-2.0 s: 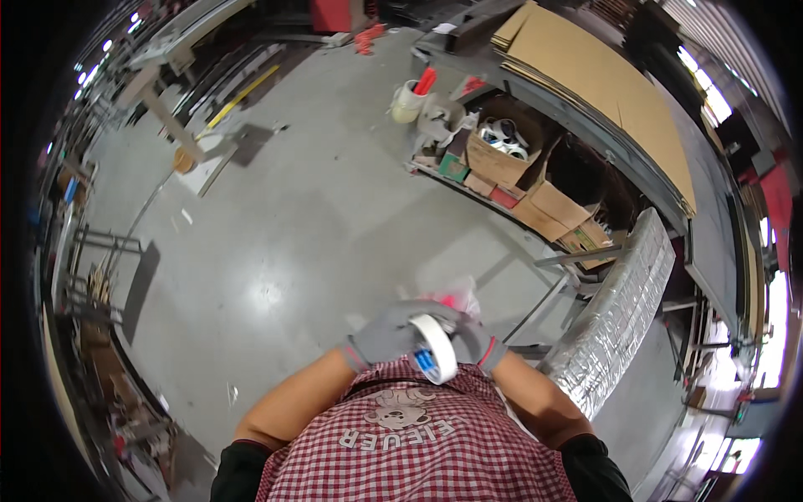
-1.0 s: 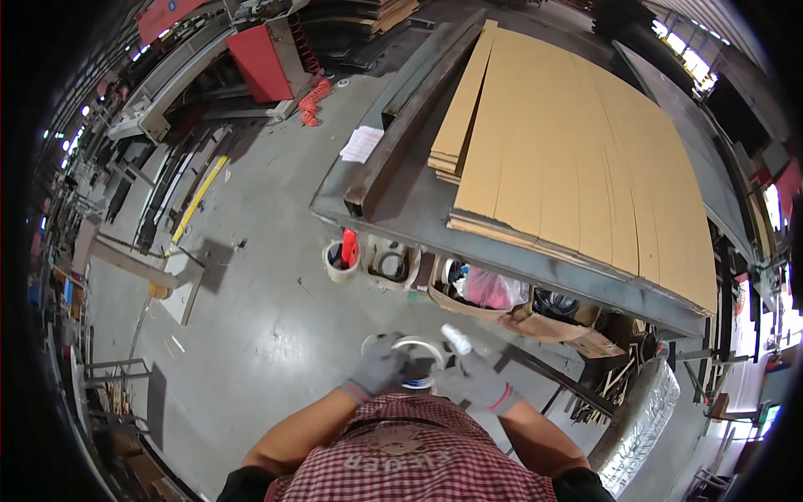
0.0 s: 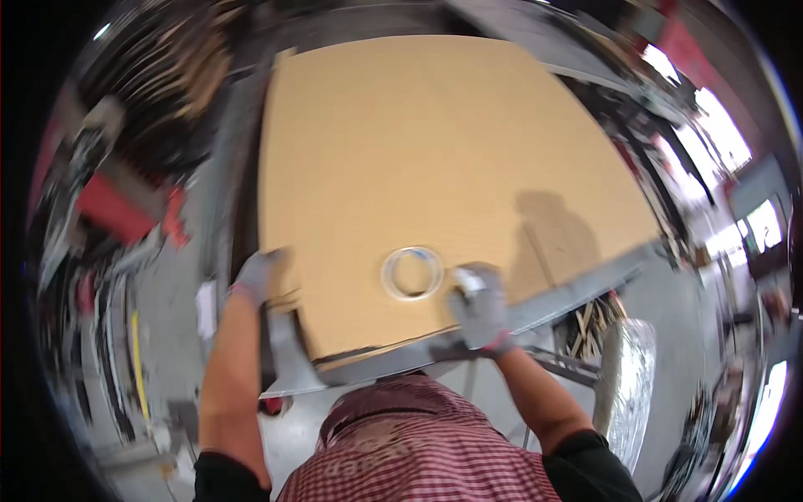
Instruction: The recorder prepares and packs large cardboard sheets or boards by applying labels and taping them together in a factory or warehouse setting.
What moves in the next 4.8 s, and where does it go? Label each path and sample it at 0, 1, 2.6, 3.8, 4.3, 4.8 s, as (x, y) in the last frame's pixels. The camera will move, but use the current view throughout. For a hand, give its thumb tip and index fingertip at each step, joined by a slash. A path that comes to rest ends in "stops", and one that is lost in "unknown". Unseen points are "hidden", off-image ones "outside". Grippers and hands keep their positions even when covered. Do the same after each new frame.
long grey metal bar: (223, 181) (223, 181) (222, 146) (315, 96) (291, 29) (360, 29)
narrow bundle of tan strips: (279, 176) (284, 230) hidden hidden hidden hidden
left hand: (283, 258)/(286, 259) (305, 309)/(298, 304) (67, 266)/(79, 263) (220, 28)/(217, 34) (303, 27)/(308, 38) (399, 25)/(403, 34)
right hand: (455, 295)/(460, 273) (474, 291)/(475, 271) (275, 202)/(298, 204) (272, 150)/(282, 140) (267, 67)/(273, 62) (210, 125)/(203, 138)

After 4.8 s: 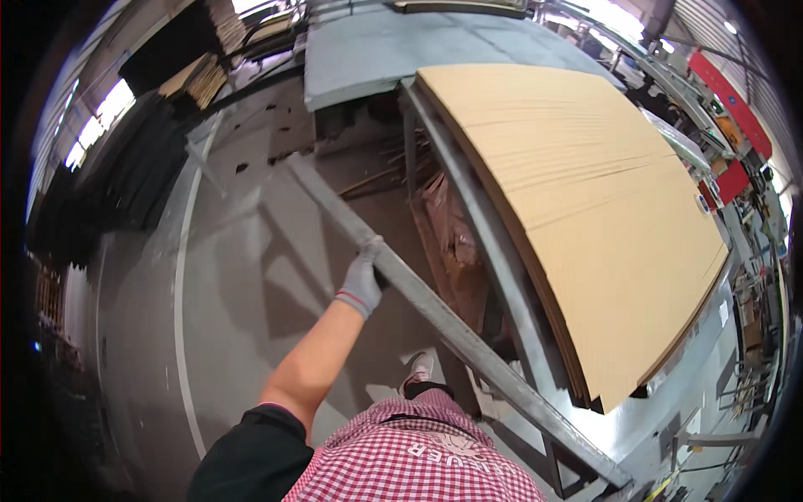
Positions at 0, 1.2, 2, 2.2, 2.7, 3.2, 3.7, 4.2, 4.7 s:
long grey metal bar: (445, 320) (461, 140) (528, 127) (546, 135) (556, 130) (570, 145) (570, 145) (570, 145) (490, 131)
wide stack of tan boards: (590, 201) (590, 201) (579, 162) (584, 165) (592, 154) (611, 170) (613, 179) (584, 183) (561, 184)
left hand: (373, 238)/(379, 240) (415, 71)/(425, 76) (440, 56)/(447, 65) (453, 56)/(458, 64) (450, 60)/(455, 64) (504, 66)/(501, 75) (518, 71)/(510, 76) (483, 65)/(482, 67) (418, 66)/(418, 70)
right hand: (628, 478)/(632, 477) (618, 431)/(612, 438) (651, 429)/(645, 431) (654, 446)/(647, 459) (666, 414)/(657, 425) (683, 378)/(669, 384) (688, 325)/(687, 353) (637, 405)/(625, 429) (614, 446)/(605, 446)

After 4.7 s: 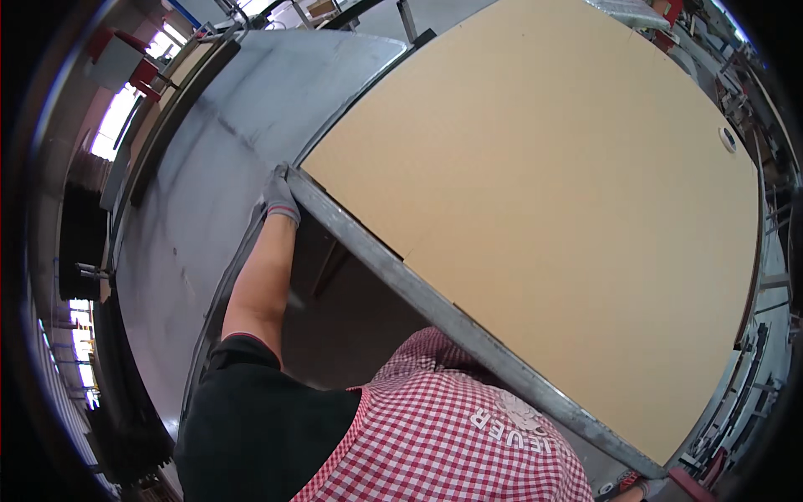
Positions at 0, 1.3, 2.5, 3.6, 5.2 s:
long grey metal bar: (458, 329) (483, 338) (513, 328) (481, 369) (449, 355)
wide stack of tan boards: (558, 201) (562, 211) (577, 221) (550, 205) (550, 205)
left hand: (281, 162)/(285, 162) (285, 148)/(299, 149) (324, 148)/(329, 147) (269, 146)/(288, 145) (297, 124)/(294, 123)
right hand: (669, 465)/(665, 457) (671, 481)/(670, 475) (687, 477)/(687, 471) (681, 469)/(679, 470) (673, 446)/(680, 438)

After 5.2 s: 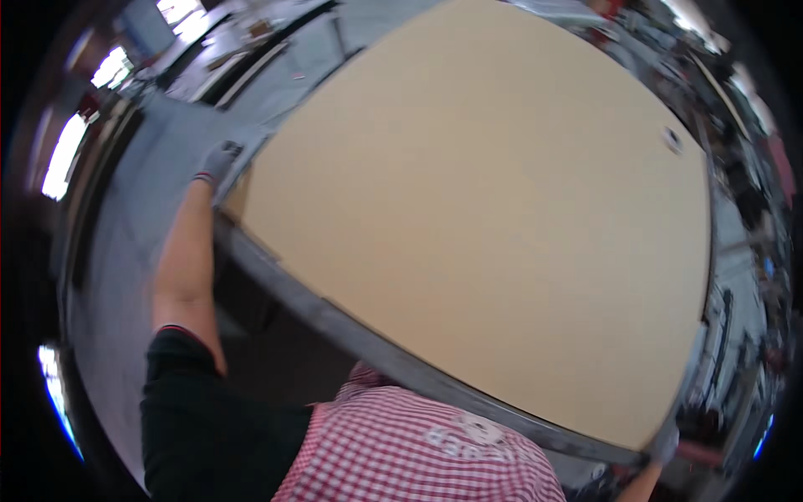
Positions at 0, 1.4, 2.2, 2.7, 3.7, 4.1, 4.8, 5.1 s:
long grey metal bar: (408, 371) (424, 353) (457, 401) (488, 380) (461, 367) (416, 431) (465, 431) (482, 460)
wide stack of tan boards: (489, 213) (502, 219) (581, 260) (581, 260) (569, 208) (558, 194) stops
left hand: (240, 148)/(238, 147) (211, 189)/(217, 185) (211, 194)/(228, 193) (218, 182)/(233, 182) (239, 187)/(254, 183) (205, 261)/(230, 252) (442, 418)/(456, 402) (499, 488)/(499, 470)
right hand: (660, 429)/(666, 420) (662, 436)/(660, 426) (640, 483)/(640, 470) (646, 471)/(647, 461) (655, 460)/(651, 456) outside/(623, 498) outside outside

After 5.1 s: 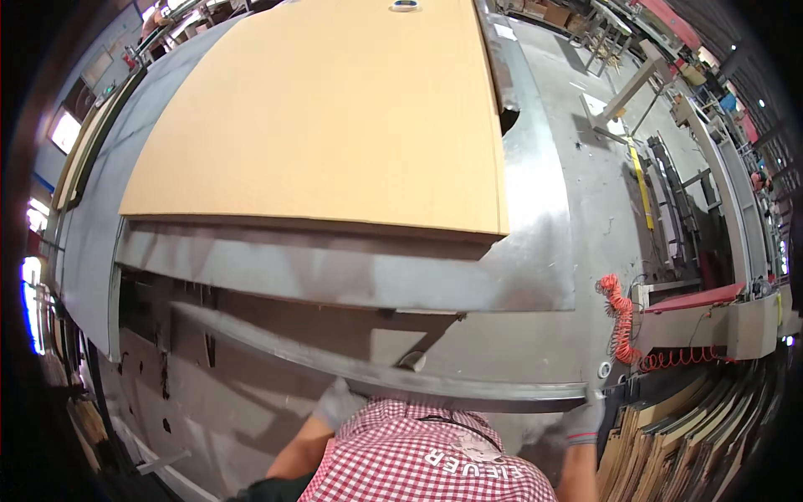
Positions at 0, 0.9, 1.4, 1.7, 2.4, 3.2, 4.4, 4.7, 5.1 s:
long grey metal bar: (370, 374) (554, 238) (520, 140) (501, 97) (512, 111) (512, 111) hidden hidden hidden
dark brown metal tube: (497, 60) (497, 60) (497, 60) (497, 60) (471, 34) (476, 20) stops
white paper note with red writing: (504, 31) (504, 31) (504, 31) (504, 31) (504, 31) outside (414, 50) (413, 46) (410, 26)
plastic bag with pink cloth: hidden hidden hidden hidden hidden outside (389, 35) (396, 45) (402, 40)
left hand: (351, 380)/(357, 365) (536, 294)/(546, 268) (571, 176)/(555, 162) (564, 85)/(547, 80) (507, 29)/(500, 34) outside (422, 45)/(423, 50) (419, 44)/(421, 48) (415, 26)/(416, 30)
right hand: (586, 385)/(587, 378) (595, 96)/(594, 97) (512, 41)/(508, 42) (494, 38)/(490, 38) outside outside/(461, 1) (403, 46)/(403, 49) (376, 62)/(374, 66) (386, 60)/(384, 68)

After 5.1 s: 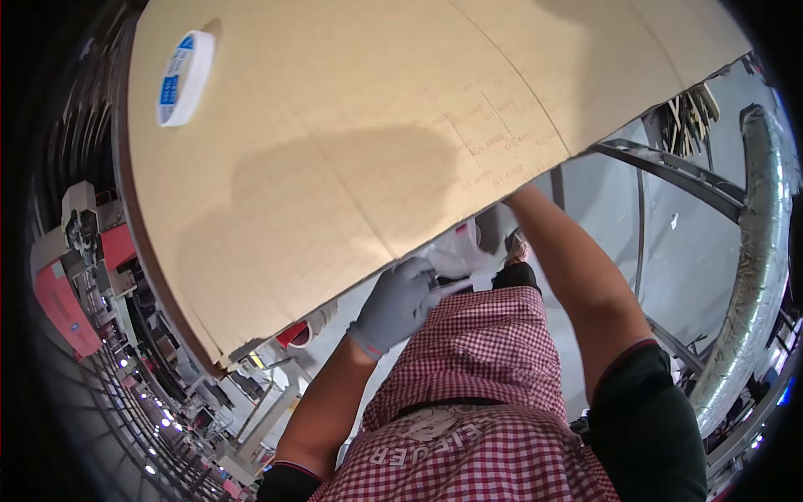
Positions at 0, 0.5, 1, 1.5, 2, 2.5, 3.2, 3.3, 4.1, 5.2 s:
white paper note with red writing: (448, 287) (543, 457) (675, 441) (740, 415) (667, 321) (628, 307) (705, 337) (697, 333) (587, 308) (434, 264)
plastic bag with pink cloth: (462, 247) (624, 384) (754, 376) hidden (748, 280) (734, 298) (745, 319) (762, 243) (735, 263) (515, 223)
left hand: (438, 299)/(428, 284) (496, 433)/(506, 420) (679, 408)/(694, 388) (730, 395)/(734, 393) (654, 324)/(651, 295) (620, 310)/(611, 284) (684, 331)/(691, 318) (674, 327)/(676, 318) (568, 313)/(574, 293) (424, 268)/(427, 260)
right hand: (458, 169)/(455, 157) (642, 333)/(630, 301) (729, 369)/(732, 333) (748, 395)/(768, 372) (740, 315)/(744, 298) (733, 329)/(731, 315) (759, 342)/(757, 323) (779, 268)/(776, 253) (760, 293)/(724, 270) (556, 189)/(546, 179)

